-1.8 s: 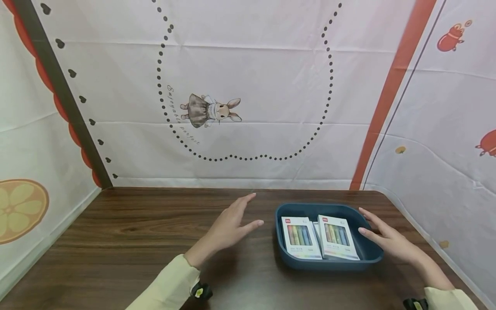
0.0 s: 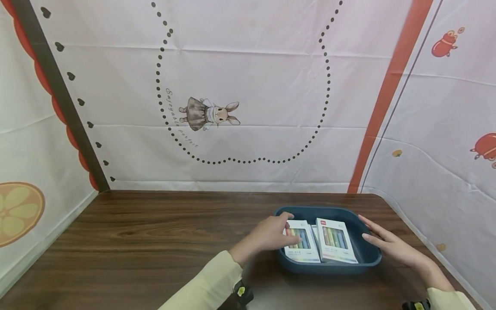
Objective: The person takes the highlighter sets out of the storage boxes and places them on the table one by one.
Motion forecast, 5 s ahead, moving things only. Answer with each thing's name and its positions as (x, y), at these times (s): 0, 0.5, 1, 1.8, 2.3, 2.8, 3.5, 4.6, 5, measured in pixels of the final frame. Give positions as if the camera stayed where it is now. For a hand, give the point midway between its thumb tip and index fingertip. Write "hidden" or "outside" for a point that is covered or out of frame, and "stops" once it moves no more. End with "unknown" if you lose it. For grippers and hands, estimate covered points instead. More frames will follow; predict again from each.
white box of pastel highlighters: (301, 240) (301, 240) (301, 240) (301, 241) (304, 240) (309, 242) (312, 241) (315, 237) (314, 235)
left hand: (295, 229) (296, 239) (294, 243) (293, 245) (296, 251) (302, 248) (307, 244) (310, 235) (309, 234)

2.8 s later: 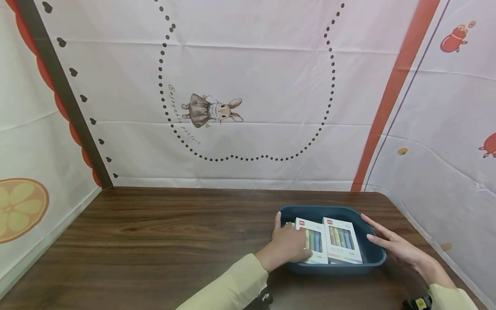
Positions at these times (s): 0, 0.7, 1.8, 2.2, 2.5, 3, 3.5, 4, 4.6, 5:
white box of pastel highlighters: (312, 240) (315, 240) (318, 235) (317, 234) (315, 231) (309, 224) (299, 222) (289, 220) (277, 223) (266, 222)
left hand: (305, 246) (310, 242) (314, 234) (312, 233) (308, 229) (299, 222) (287, 219) (276, 218) (263, 221) (253, 221)

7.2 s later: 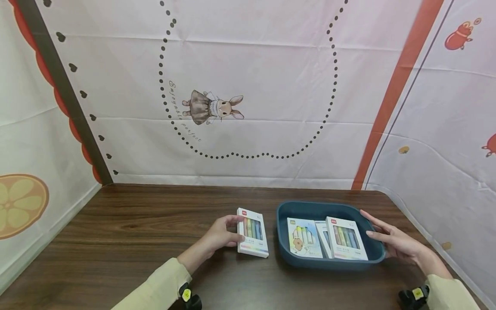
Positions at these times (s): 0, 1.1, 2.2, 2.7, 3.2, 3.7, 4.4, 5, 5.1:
left hand: (241, 231) (239, 231) (265, 218) (280, 215) (290, 216) (302, 219) (316, 225) (325, 231) (327, 232)

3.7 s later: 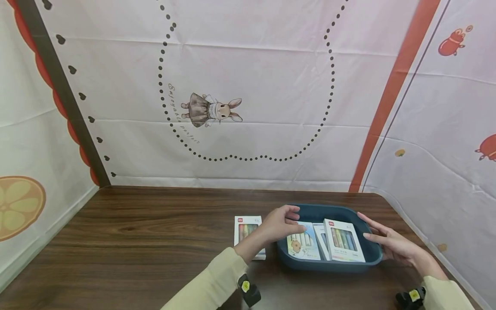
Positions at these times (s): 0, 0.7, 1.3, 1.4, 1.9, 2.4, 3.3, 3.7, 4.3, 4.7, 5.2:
left hand: (301, 221) (314, 226) (323, 233) (325, 234) (330, 239) (334, 243) (342, 247) (344, 238) stops

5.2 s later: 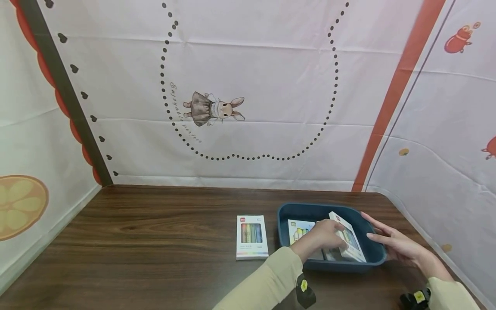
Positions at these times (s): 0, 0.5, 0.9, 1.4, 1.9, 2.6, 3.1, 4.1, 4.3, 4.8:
white box of pastel highlighters: (347, 237) (344, 234) (341, 232) (334, 227) (322, 219) (302, 211) (289, 208) (258, 203) (253, 203) (244, 202)
left hand: (346, 240) (342, 236) (335, 231) (326, 226) (314, 221) (291, 212) (277, 209) (244, 205) (240, 205) (230, 205)

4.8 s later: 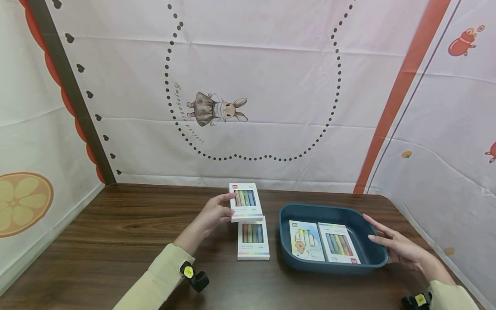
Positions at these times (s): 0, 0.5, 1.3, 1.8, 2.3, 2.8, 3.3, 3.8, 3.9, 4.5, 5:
white box of pastel highlighters: (246, 202) (236, 202) (225, 203) (222, 206) (222, 209) stops
left hand: (232, 205) (222, 206) (211, 206) (208, 209) (209, 211) (211, 211) (210, 211) (214, 206) (217, 206) (230, 204) (239, 203)

